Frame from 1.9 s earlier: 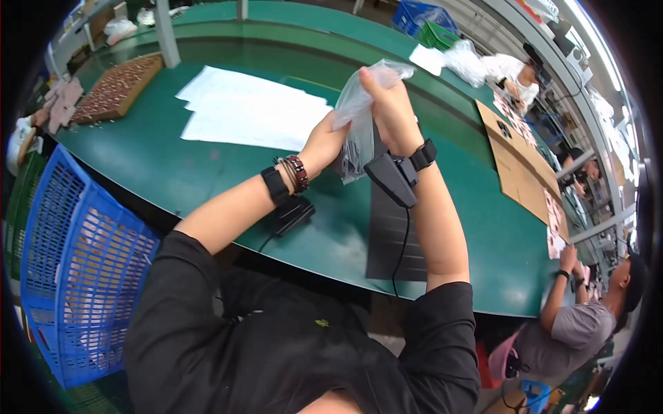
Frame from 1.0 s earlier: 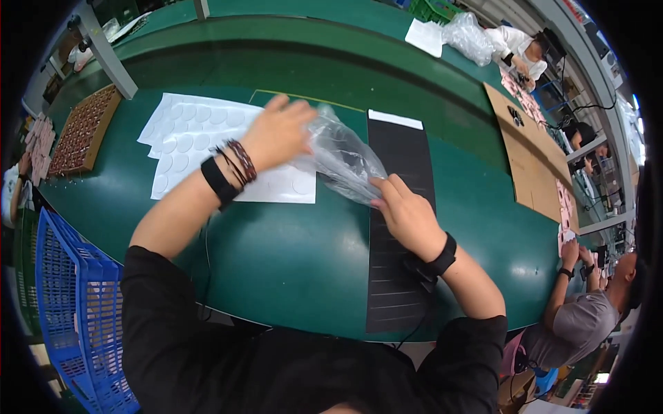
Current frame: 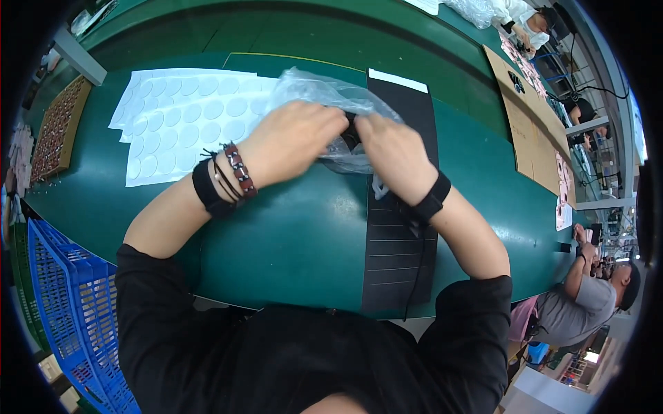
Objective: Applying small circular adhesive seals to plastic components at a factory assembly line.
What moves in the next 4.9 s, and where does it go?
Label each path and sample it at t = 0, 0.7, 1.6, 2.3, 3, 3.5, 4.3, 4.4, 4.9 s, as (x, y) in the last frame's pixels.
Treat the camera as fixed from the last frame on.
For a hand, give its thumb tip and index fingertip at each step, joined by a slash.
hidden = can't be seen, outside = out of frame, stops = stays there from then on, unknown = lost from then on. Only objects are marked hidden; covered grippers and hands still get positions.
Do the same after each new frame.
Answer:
clear plastic bag of black caps: (337, 109) (330, 114) (331, 123) stops
stack of black round caps: (350, 130) (334, 114) (360, 216) (350, 236) (363, 222) (361, 224) (352, 224) (351, 224) (325, 230)
left hand: (326, 141)/(333, 137) (309, 115)/(312, 109) (343, 226)/(345, 194) (331, 219)/(348, 225) (338, 213)/(346, 206) (346, 216)/(352, 210) (336, 212)/(343, 209) (339, 215)/(343, 211) (327, 237)/(329, 218)
right hand: (360, 139)/(357, 129) (342, 118)/(346, 101) (349, 233)/(358, 197) (362, 246)/(365, 246) (367, 232)/(370, 197) (363, 232)/(363, 205) (352, 229)/(364, 216) (350, 222)/(361, 214) (342, 221)/(339, 214)

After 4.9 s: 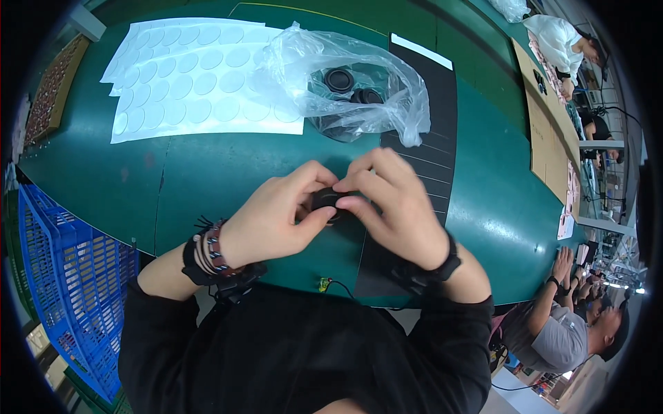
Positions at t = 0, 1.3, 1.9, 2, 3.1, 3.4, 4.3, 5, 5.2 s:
clear plastic bag of black caps: (345, 84) (345, 84) (324, 80) (328, 79) (334, 73) stops
stack of black round caps: (326, 203) (306, 166) (298, 189) (300, 190) (339, 163) (329, 173) (316, 178) (315, 172) (311, 165)
left hand: (328, 212)/(332, 188) (276, 143)/(307, 134) (293, 184)/(307, 166) (295, 184)/(309, 168) (300, 140)/(329, 126) (300, 156)/(330, 144) (295, 164)/(323, 154) (285, 158)/(308, 136) (277, 149)/(303, 129)
right hand: (350, 194)/(347, 184) (303, 168)/(299, 140) (352, 67)/(330, 46) (360, 61)/(339, 43) (331, 175)/(333, 130) (317, 195)/(323, 144) (305, 206)/(322, 178) (297, 175)/(311, 157) (301, 170)/(310, 148)

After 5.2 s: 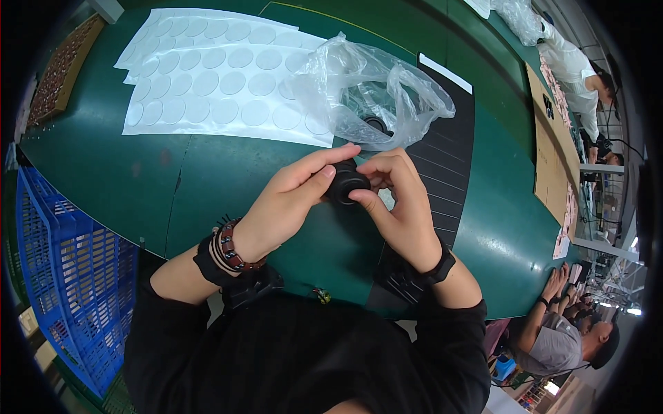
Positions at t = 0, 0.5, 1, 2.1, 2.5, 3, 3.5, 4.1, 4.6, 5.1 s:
clear plastic bag of black caps: (370, 93) (370, 93) (370, 93) (367, 84) (368, 92) (360, 97) (448, 72) (531, 120) (367, 46) (382, 40)
stack of black round caps: (348, 183) (349, 190) (361, 208) (307, 182) (307, 182) (318, 203) (318, 206) (308, 187) (298, 194) (289, 186)
left hand: (331, 169)/(353, 150) (349, 204)/(371, 146) (347, 210)/(380, 183) (345, 135)/(366, 108) (320, 199)/(324, 159) (332, 230)/(340, 182) (333, 250)/(354, 219) (324, 234)/(342, 198) (307, 238)/(318, 201) (285, 224)/(297, 182)
right hand: (351, 192)/(364, 172) (350, 205)/(365, 174) (364, 225)/(397, 174) (393, 135)/(394, 109) (383, 161)/(385, 120) (379, 155)/(397, 63) (548, 151)/(552, 138) (574, 166)/(572, 149) (411, 60)/(415, 54) (331, 205)/(329, 163)

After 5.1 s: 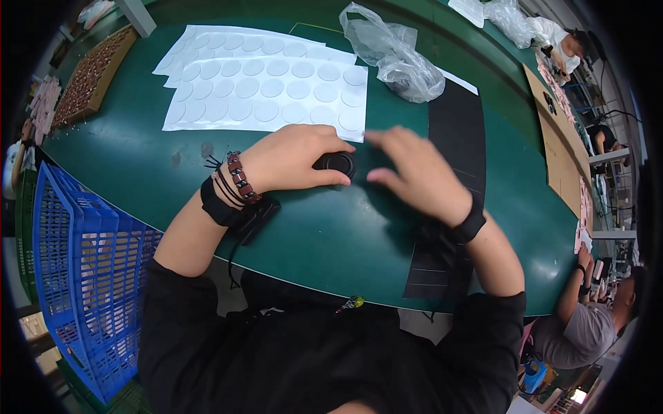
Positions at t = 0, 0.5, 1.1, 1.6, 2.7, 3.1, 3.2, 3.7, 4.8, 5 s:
black round cap: hidden hidden hidden hidden (197, 112) (204, 112) (204, 113) (209, 111) (271, 87) (270, 87)
left hand: (340, 184)/(349, 151) (354, 161)/(357, 146) (349, 152)/(355, 145) (358, 156)/(364, 149) (193, 102)/(194, 99) (202, 103)/(203, 101) (202, 104)/(203, 101) (205, 102)/(206, 100) (254, 93)/(273, 73) unknown
right hand: (378, 169)/(376, 130) (370, 175)/(370, 154) (370, 176)/(369, 157) (378, 180)/(377, 162) (245, 68)/(223, 60) (239, 76)/(222, 72) (242, 76)/(228, 71) (247, 60)/(244, 55) (280, 78)/(277, 47) (279, 79)/(275, 48)

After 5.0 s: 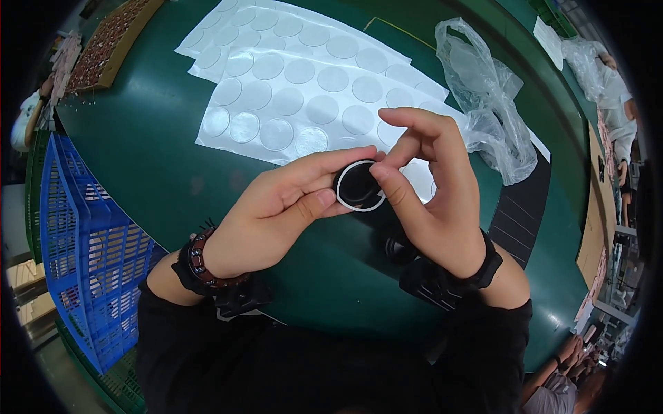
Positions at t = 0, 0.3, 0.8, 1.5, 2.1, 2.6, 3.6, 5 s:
black round cap: (359, 184) (359, 182) (350, 176) (351, 179) (359, 189) (355, 192) (350, 202) (351, 221)
white adhesive ring: (362, 185) (363, 185) (351, 178) (351, 179) (359, 189) (355, 192) (350, 203) (351, 222)
right hand: (378, 172)/(386, 113) (377, 172)/(380, 119) (375, 173)/(371, 120) (366, 200)/(369, 109) (371, 203)/(369, 116) (368, 197)/(372, 100) (359, 210)/(346, 120) (363, 226)/(357, 127)

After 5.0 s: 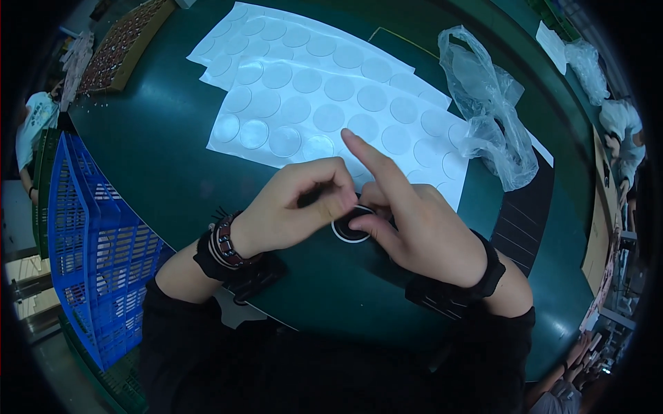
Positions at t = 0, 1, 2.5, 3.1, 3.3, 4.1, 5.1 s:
black round cap: (353, 223) (292, 229) (292, 229) (292, 229) (292, 229) (292, 229) hidden
black round cap: hidden hidden (326, 214) (216, 89) (222, 91) (243, 104) (454, 339)
white adhesive ring: (353, 224) (292, 229) (292, 229) (292, 229) (292, 229) (292, 229) hidden
white adhesive ring: hidden hidden hidden hidden hidden (392, 176) (455, 372)
left hand: (352, 204)/(337, 203) (281, 138)/(274, 127) (302, 219)/(310, 174) (204, 89)/(229, 92) (207, 90)/(231, 94) (237, 96)/(250, 103) (444, 342)/(438, 327)
right hand: (360, 224)/(353, 129) (412, 187)/(396, 145) (342, 203)/(339, 188) (245, 145)/(225, 134) (244, 143)/(228, 136) (406, 265)/(378, 239) (473, 359)/(491, 352)

